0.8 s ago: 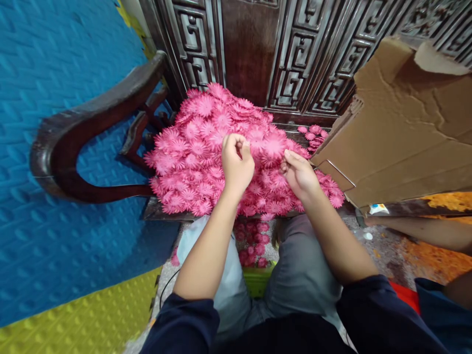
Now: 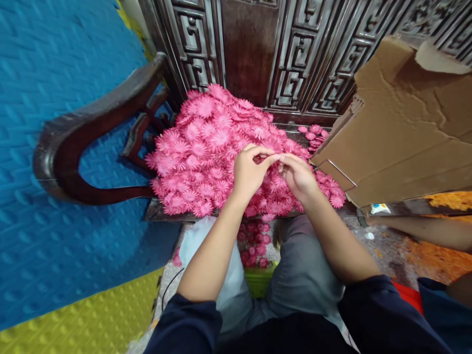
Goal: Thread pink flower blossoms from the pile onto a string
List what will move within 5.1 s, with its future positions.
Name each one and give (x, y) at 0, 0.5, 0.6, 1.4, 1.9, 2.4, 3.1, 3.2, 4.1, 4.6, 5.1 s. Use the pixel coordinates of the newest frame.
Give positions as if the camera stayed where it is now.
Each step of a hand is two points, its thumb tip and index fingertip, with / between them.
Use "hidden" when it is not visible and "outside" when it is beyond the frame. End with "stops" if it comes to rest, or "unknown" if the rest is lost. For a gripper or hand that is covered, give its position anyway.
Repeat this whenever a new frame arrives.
left hand: (277, 157)/(275, 156) (272, 155)/(274, 158) (271, 154)/(273, 159) (275, 156)/(277, 156) (277, 154)/(278, 155) (276, 155)/(277, 158) (276, 156)/(279, 159) (276, 156)/(279, 159) (278, 157)/(281, 162) stops

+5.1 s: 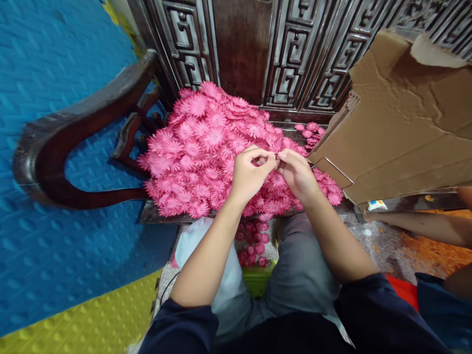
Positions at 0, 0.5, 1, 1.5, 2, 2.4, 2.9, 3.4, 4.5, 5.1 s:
pink flower blossom stack: (276, 157) (276, 155) (279, 152) (277, 151) (273, 153) (272, 154) (265, 158) (273, 148) (272, 149) (275, 157)
left hand: (273, 159)/(277, 162) (275, 156)/(277, 166) (281, 156)/(281, 159) (275, 152)/(277, 160) (265, 152)/(267, 158) (266, 154)/(269, 157) (241, 144)/(245, 149) (248, 145)/(251, 150) (268, 151)/(271, 154) (273, 157)/(275, 157)
right hand: (279, 155)/(280, 161) (277, 155)/(281, 162) (278, 157)/(281, 161) (277, 159)/(282, 161) (274, 155)/(275, 159) (268, 160)/(270, 163) (268, 161)/(270, 164) (275, 157)/(277, 162) stops

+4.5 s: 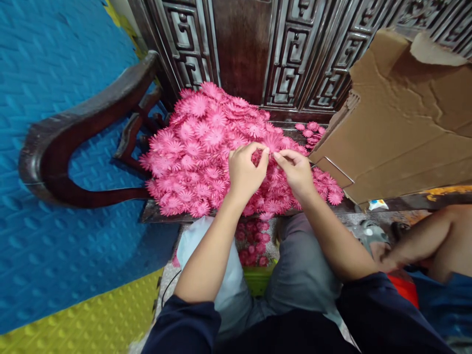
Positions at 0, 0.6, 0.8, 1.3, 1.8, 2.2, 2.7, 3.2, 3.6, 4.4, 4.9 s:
pink flower blossom stack: (271, 148) (275, 156) (270, 155) (271, 150) (271, 154) (271, 152) (280, 140) (275, 152) stops
left hand: (268, 151)/(270, 154) (273, 156)/(275, 156) (268, 154)/(273, 157) (270, 154)/(270, 155) (269, 156)/(270, 157) (267, 154)/(267, 158) (229, 135)/(224, 138) (271, 152)/(270, 153) (274, 156)/(273, 153) (272, 153)/(274, 154) (270, 153)/(272, 155)
right hand: (273, 155)/(273, 157) (274, 155)/(275, 158) (272, 157)/(274, 159) (275, 157)/(274, 157) (271, 159)/(272, 160) (274, 158)/(275, 156) (287, 149)/(288, 151) (277, 154)/(277, 155) (276, 155)/(274, 156) (276, 155)/(276, 156) (275, 158)/(274, 160)

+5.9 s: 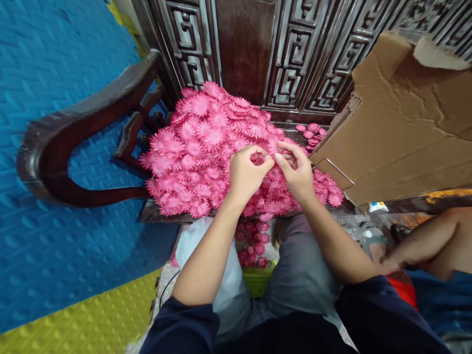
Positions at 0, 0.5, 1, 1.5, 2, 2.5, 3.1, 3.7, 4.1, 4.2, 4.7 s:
left hand: (269, 158)/(268, 160) (270, 150)/(272, 152) (273, 153)/(273, 153) (274, 155)/(272, 160) (275, 153)/(270, 157) (284, 157)/(275, 155) (283, 154)/(280, 152) (280, 154)/(275, 154) (282, 154)/(275, 156) (282, 154)/(275, 155) (281, 153)/(276, 152)
right hand: (276, 155)/(277, 145) (279, 154)/(281, 150) (278, 156)/(282, 149) (280, 153)/(282, 155) (280, 154)/(287, 148) (278, 157)/(276, 156) (282, 152)/(281, 156) (282, 154)/(281, 156) (284, 153)/(280, 159) (282, 154)/(279, 157) (287, 150)/(279, 158)

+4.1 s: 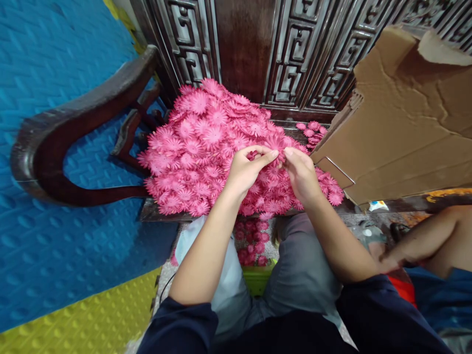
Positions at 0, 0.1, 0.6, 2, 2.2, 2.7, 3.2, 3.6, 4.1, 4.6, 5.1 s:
pink flower blossom stack: (280, 149) (279, 151) (280, 147) (282, 150) (290, 147) (277, 151) (279, 155) (292, 149) (267, 153) (255, 154) (257, 154)
left hand: (282, 152)/(275, 154) (282, 152)/(275, 153) (281, 151)/(276, 150) (262, 148)/(261, 152) (235, 132)/(233, 139) (271, 149)/(266, 148) (275, 152)/(278, 155) (229, 129)/(231, 137) (263, 147)/(262, 151) (254, 143)/(258, 144) (248, 135)/(256, 147)
right hand: (284, 151)/(280, 157) (282, 152)/(279, 155) (287, 148)/(279, 157) (288, 149)/(290, 152) (297, 145)/(299, 149) (283, 151)/(283, 151) (281, 151)/(281, 152) (298, 144)/(300, 145) (274, 156)/(284, 139) (299, 141)/(301, 134) (274, 151)/(275, 148)

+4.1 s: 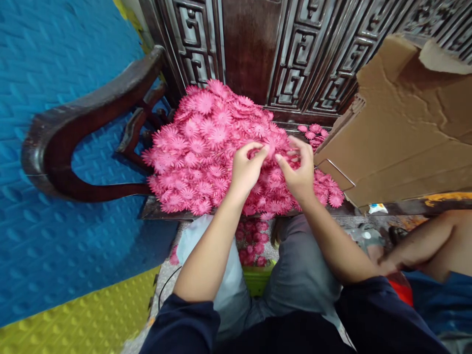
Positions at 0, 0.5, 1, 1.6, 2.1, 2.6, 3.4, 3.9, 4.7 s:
pink flower blossom stack: (271, 153) (259, 154) (261, 154) (267, 156) (272, 155) (272, 154) (280, 155) (279, 157) (279, 149)
left hand: (267, 147)/(267, 151) (258, 144)/(263, 145) (253, 136)/(260, 148) (267, 150)/(272, 151) (267, 152)/(268, 147) (268, 153)/(273, 147) (280, 157)/(280, 154) (276, 154)/(277, 156) (263, 146)/(261, 142)
right hand: (278, 157)/(288, 141) (303, 143)/(305, 136) (278, 152)/(279, 149) (271, 159)/(269, 159) (280, 155)/(280, 158) (277, 154)/(279, 152) (281, 155)/(283, 154) (282, 154)/(283, 155) (287, 151)/(288, 151)

